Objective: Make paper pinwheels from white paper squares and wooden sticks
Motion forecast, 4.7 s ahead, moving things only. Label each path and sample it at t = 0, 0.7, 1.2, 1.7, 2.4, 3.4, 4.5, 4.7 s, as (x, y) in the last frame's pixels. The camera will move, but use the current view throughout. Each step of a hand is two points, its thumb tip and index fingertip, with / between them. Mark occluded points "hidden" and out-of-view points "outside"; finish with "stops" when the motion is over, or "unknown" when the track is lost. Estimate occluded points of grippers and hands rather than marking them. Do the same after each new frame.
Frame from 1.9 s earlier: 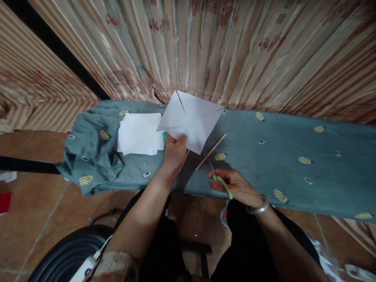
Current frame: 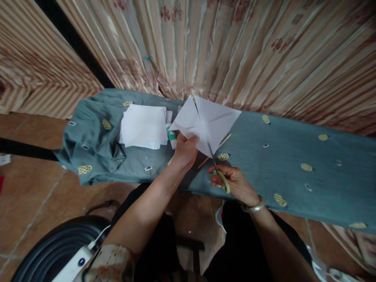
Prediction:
white paper square with diagonal cuts: (204, 125) (206, 128) (208, 131) (211, 133) (211, 134) (202, 133) (236, 171) (232, 170)
green-handled scissors: (217, 170) (218, 169) (218, 169) (219, 169) (220, 169) hidden (264, 159) (270, 156)
left hand: (206, 135)/(200, 133) (204, 141)/(201, 134) (205, 144)/(203, 136) (207, 146)/(206, 137) (208, 147)/(207, 139) (200, 145)/(196, 133) (230, 169)/(231, 165) (224, 161)/(223, 158)

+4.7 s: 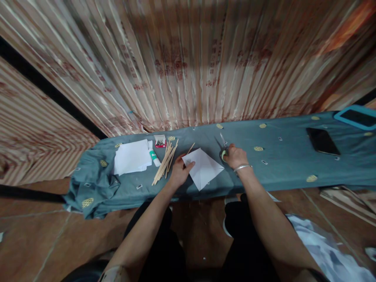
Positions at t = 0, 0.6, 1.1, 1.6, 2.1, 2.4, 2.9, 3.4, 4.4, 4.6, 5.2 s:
white paper square with diagonal cuts: (203, 168) (203, 167) (202, 167) (195, 161) stops
green and white glue stick: (153, 156) (153, 156) (153, 156) (153, 156) (155, 154) (160, 150) (182, 151) (207, 145) (199, 153) stops
white glue stick cap: (157, 162) (157, 162) (157, 162) (156, 162) (156, 161) (153, 157) (174, 159) hidden hidden hidden hidden
thin wooden stick: (189, 151) (189, 151) (189, 151) (175, 158) (181, 163) stops
left hand: (193, 163)/(193, 162) (183, 166)/(185, 165) (179, 167)/(183, 168) (162, 162)/(165, 159) (157, 162)/(149, 148) (154, 156)/(147, 148) (175, 159)/(176, 155) (184, 168)/(188, 164) (193, 175)/(199, 168) stops
right hand: (225, 155)/(230, 150) (228, 155)/(230, 154) (193, 173)/(192, 160) (187, 168)/(188, 157) (185, 164)/(187, 154) (186, 158)/(186, 150) (180, 154)/(182, 154) (201, 147)/(204, 147) (195, 158)/(199, 156) stops

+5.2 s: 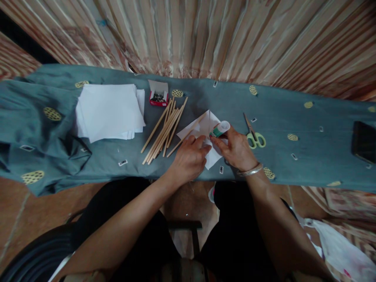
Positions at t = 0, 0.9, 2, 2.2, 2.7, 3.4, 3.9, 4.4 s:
green and white glue stick: (220, 130) (217, 131) (235, 124) (246, 121) (229, 127) (222, 130) (202, 135) (142, 130)
white glue stick cap: hidden hidden hidden hidden (197, 134) (196, 136) (184, 141) (127, 140)
left hand: (202, 156)/(209, 149) (202, 156)/(210, 148) (203, 157)/(209, 149) (202, 156)/(209, 148) (202, 141)/(200, 130) (202, 143)/(200, 132) (191, 145)/(189, 134) (134, 140)/(133, 134)
right hand: (212, 138)/(215, 132) (209, 138)/(213, 134) (221, 131)/(224, 129) (232, 125)/(232, 126) (223, 130)/(219, 127) (215, 133)/(213, 131) (197, 142)/(195, 139) (218, 146)/(215, 139)

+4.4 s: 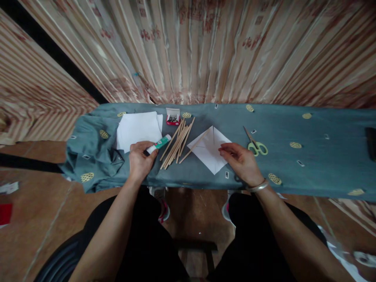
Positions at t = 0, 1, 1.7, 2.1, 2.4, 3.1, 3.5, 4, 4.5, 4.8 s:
white paper square with diagonal cuts: (213, 148) (216, 146) (217, 146) (221, 148) (222, 146) stops
thin wooden stick: (194, 146) (198, 142) (191, 137) stops
left hand: (156, 150)/(155, 146) (209, 166)/(212, 159) (203, 162)/(208, 158) (209, 167)/(214, 165) (211, 163)/(215, 161) (215, 158)/(215, 162) (214, 156)/(213, 160) stops
right hand: (221, 152)/(219, 147) (227, 169)/(221, 155) (228, 169)/(222, 158) (234, 168)/(227, 157) (227, 171)/(225, 157) (224, 159)/(223, 160) (226, 159)/(222, 154) (226, 161)/(219, 155) (225, 160)/(219, 153) (225, 159)/(218, 152)

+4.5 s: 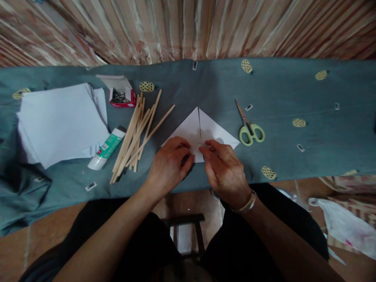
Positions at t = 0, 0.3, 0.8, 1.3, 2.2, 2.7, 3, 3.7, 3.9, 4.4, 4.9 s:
white paper square with diagonal cuts: (200, 140) (199, 140) (199, 139) (201, 144) (194, 153) (195, 153) (194, 151) (188, 153) (188, 153) (189, 153) (187, 150)
left hand: (191, 155)/(191, 159) (192, 155)/(190, 159) (196, 163)/(195, 156) (192, 164)/(197, 159) (198, 186)/(202, 177) (198, 184)/(202, 178) (197, 183)/(200, 179) (178, 183)/(181, 179) (178, 183)/(182, 179) (183, 183)/(186, 176) (179, 171)/(179, 171)
right hand: (207, 160)/(198, 149) (207, 159)/(198, 147) (206, 157)/(194, 147) (210, 164)/(216, 132) (222, 161)/(214, 152) (223, 163)/(215, 155) (227, 164)/(215, 155) (205, 184)/(197, 171) (209, 179)/(200, 174) (206, 182)/(201, 175) (194, 186)/(188, 168)

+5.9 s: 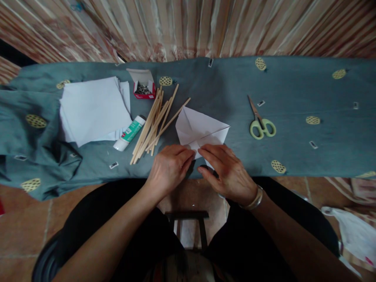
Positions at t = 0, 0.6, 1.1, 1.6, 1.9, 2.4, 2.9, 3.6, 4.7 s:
left hand: (193, 157)/(194, 156) (182, 152)/(187, 146) (193, 161)/(194, 150) (194, 162)/(198, 157) (194, 159)/(198, 154) (195, 158)/(198, 152) (195, 157)/(198, 151) (195, 156)/(198, 150) (195, 157)/(200, 153)
right hand: (200, 169)/(195, 152) (201, 169)/(197, 155) (201, 157)/(199, 158) (205, 155)/(203, 154) (209, 155)/(201, 149) (210, 156)/(200, 147) (209, 155)/(198, 144) (206, 151)/(196, 141) (226, 131)/(222, 118)

